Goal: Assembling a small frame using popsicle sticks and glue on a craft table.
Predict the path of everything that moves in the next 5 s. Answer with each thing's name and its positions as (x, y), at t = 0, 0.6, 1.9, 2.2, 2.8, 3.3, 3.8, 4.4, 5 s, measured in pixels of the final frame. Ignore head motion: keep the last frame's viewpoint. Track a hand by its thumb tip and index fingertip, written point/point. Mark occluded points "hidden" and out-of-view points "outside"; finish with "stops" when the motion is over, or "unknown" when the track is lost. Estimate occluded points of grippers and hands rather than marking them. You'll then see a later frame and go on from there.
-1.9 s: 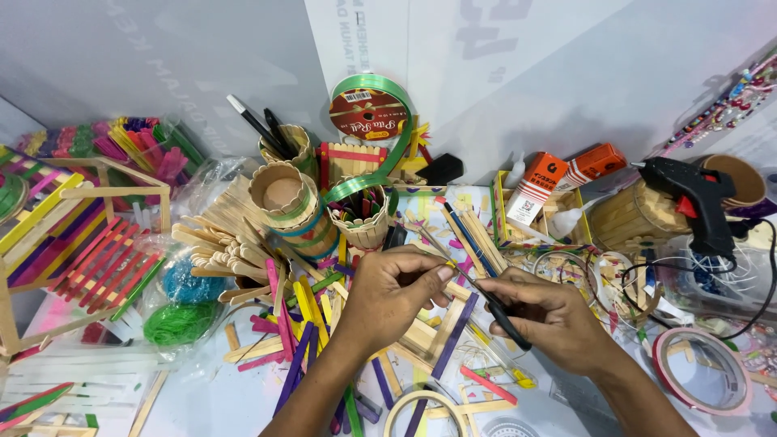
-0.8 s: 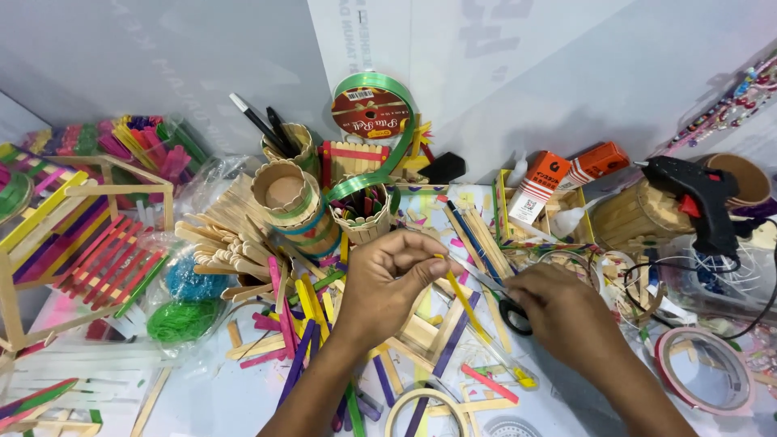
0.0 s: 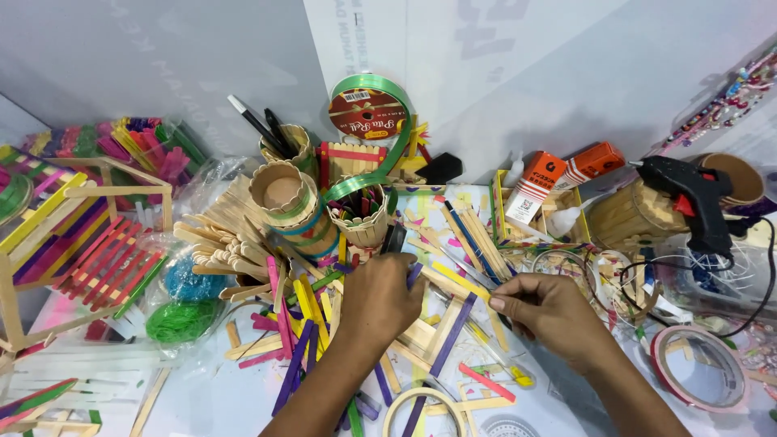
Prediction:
yellow popsicle stick: (469, 285) (472, 273) (477, 272) (477, 273) (477, 274) (479, 274) (480, 275) (482, 274) (487, 268)
popsicle stick frame with purple edges: (429, 324) (446, 310) (448, 306) (448, 307) (450, 307) (452, 307) (453, 305) (458, 305) (466, 291)
left hand: (419, 280)/(407, 288) (446, 268)/(445, 243) (440, 257)/(451, 240) (440, 258)/(451, 240) (439, 262)/(448, 242) (441, 263)/(450, 244) (441, 261)/(451, 244) (443, 262)/(453, 242) (449, 261)/(454, 236)
right hand: (492, 302)/(492, 306) (494, 291)/(496, 293) (508, 293)/(504, 280) (508, 294)/(503, 279) (510, 295)/(505, 281) (510, 295)/(507, 279) (510, 293)/(507, 277) (512, 288)/(509, 274) (520, 287)/(519, 273)

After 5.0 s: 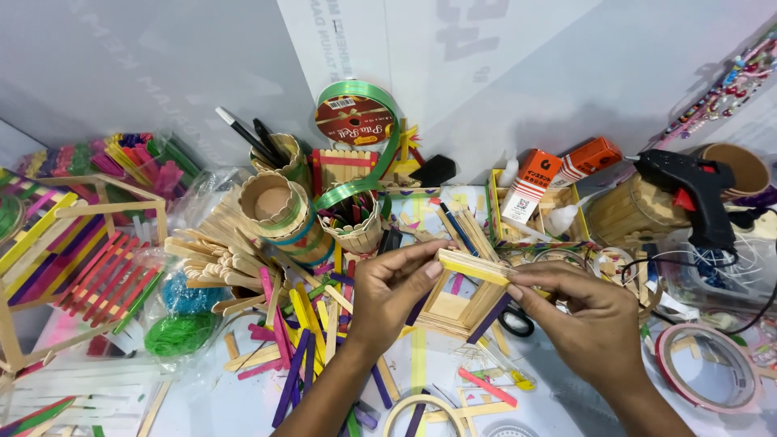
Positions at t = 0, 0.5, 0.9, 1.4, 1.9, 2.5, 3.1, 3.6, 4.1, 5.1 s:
yellow popsicle stick: (480, 273) (481, 274) (480, 275) (481, 276) (482, 277) (482, 279) (500, 276) (500, 277) (510, 286) (501, 294)
popsicle stick frame with purple edges: (459, 297) (459, 299) (459, 300) (460, 300) (465, 294) (462, 301) (466, 315) (472, 315) (479, 324) (479, 332)
left hand: (439, 268)/(445, 242) (445, 273)/(445, 244) (444, 275)/(445, 245) (445, 275)/(443, 248) (442, 274)/(446, 248) (435, 269)/(441, 245) (444, 272)/(450, 255) (445, 271)/(442, 230) (447, 282)/(458, 267) (461, 296)/(469, 277)
right hand: (514, 291)/(513, 277) (519, 294)/(516, 279) (518, 295)/(515, 279) (519, 292)/(516, 280) (518, 294)/(520, 269) (516, 297)/(519, 286) (519, 287)/(519, 275) (522, 285)/(521, 274) (531, 297)/(531, 282) (526, 306)/(523, 290)

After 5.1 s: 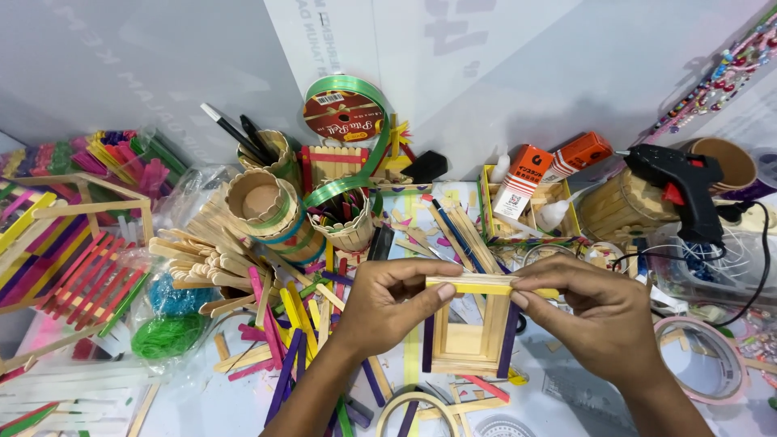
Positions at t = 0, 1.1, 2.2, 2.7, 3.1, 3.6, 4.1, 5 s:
yellow popsicle stick: (493, 289) (484, 266) (511, 286) (516, 296) (512, 288) (507, 282) (510, 281) (514, 288)
popsicle stick frame with purple edges: (471, 328) (463, 323) (492, 320) (495, 322) (491, 326) (489, 329) (491, 330) (510, 341)
left hand: (452, 292)/(460, 272) (438, 271)/(443, 256) (447, 305)/(460, 268) (449, 312)/(453, 299) (449, 306)/(450, 296) (444, 297)/(447, 286) (441, 294)/(447, 283) (452, 312)/(463, 285)
right hand: (518, 301)/(515, 285) (512, 268)/(501, 256) (535, 279)/(532, 263) (541, 290)/(537, 272) (539, 284)/(532, 267) (532, 279)/(528, 259) (535, 281)/(536, 271) (535, 283)/(530, 275)

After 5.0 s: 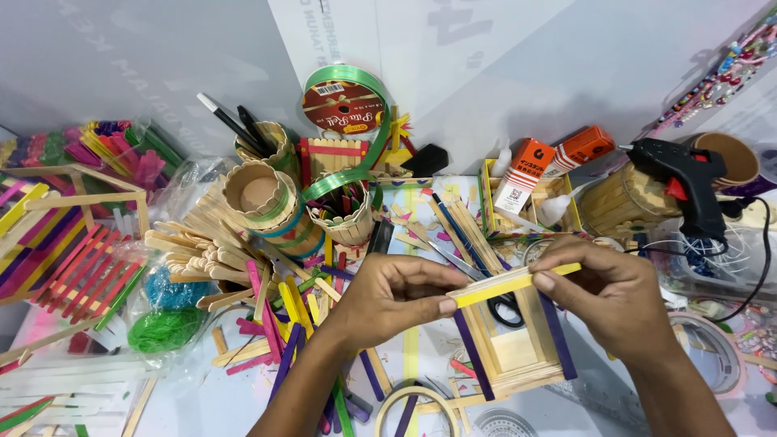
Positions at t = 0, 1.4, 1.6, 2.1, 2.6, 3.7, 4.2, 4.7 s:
yellow popsicle stick: (516, 284) (504, 273) (490, 264) (484, 256) (479, 255) (471, 252) stops
popsicle stick frame with purple edges: (512, 337) (507, 329) (498, 319) (492, 316) (490, 318) (484, 311) stops
small white glue bottle: (552, 210) (552, 210) (552, 210) (554, 210) (560, 198) (537, 269) (521, 277) (517, 280)
left hand: (454, 308)/(464, 281) (452, 302)/(454, 275) (443, 292)/(446, 267) (434, 288)/(435, 256) (425, 281)/(434, 256) stops
right hand: (537, 279)/(533, 271) (518, 265)/(513, 247) (540, 252)/(528, 236) (549, 220)/(573, 203) (551, 200)/(563, 200) (543, 277)/(530, 253) (531, 282)/(514, 262) (530, 283)/(508, 265)

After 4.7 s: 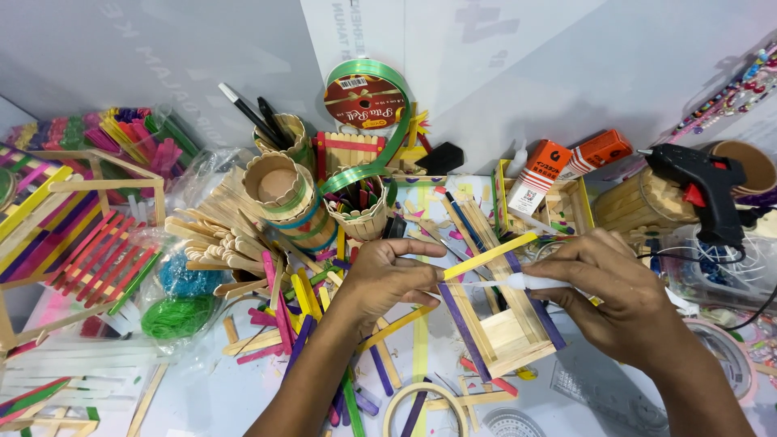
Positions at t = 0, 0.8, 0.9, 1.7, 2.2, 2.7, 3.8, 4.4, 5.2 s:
yellow popsicle stick: (489, 255) (490, 256) (491, 256) (484, 253) (478, 244) (477, 242) (512, 269) (498, 283) (479, 285)
popsicle stick frame with purple edges: (500, 313) (501, 313) (502, 313) (493, 310) (489, 303) (487, 299) (502, 306) (485, 329) (474, 336)
small white glue bottle: (535, 282) (540, 279) (541, 280) (607, 233) (565, 254) (553, 267) (578, 258) (541, 279) (529, 281)
left hand: (446, 276)/(446, 257) (446, 275)/(448, 257) (446, 275)/(448, 257) (440, 272)/(443, 251) (431, 274)/(431, 246) (431, 272)/(430, 245) (461, 292)/(467, 257) (490, 301)/(487, 271) (473, 294)/(481, 279)
right hand: (547, 285)/(527, 266) (554, 283)/(535, 268) (554, 281)/(535, 266) (597, 246)/(606, 223) (530, 246)/(538, 263) (509, 271)/(515, 266) (534, 260)/(530, 252) (493, 291)/(496, 280) (481, 290)/(483, 283)

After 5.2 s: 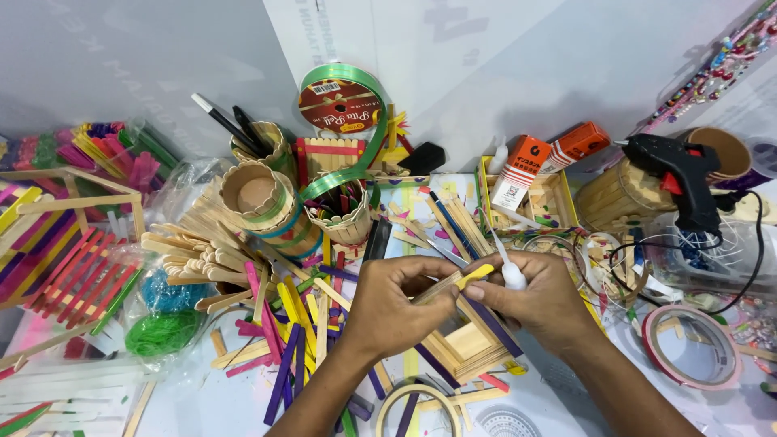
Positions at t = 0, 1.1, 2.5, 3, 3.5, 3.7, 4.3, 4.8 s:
yellow popsicle stick: (463, 283) (438, 271) (411, 294) stops
popsicle stick frame with purple edges: (460, 334) (451, 336) (438, 346) stops
small white glue bottle: (512, 276) (513, 285) (528, 277) stops
left hand: (456, 292)/(464, 276) (433, 278)/(437, 268) (424, 279)/(425, 284) stops
right hand: (466, 288)/(467, 280) (475, 307)/(470, 287) (521, 289)/(509, 266) (518, 291)/(505, 268) (517, 289)/(506, 268) (518, 289)/(506, 268) (518, 287)/(509, 265) (521, 288)/(513, 267)

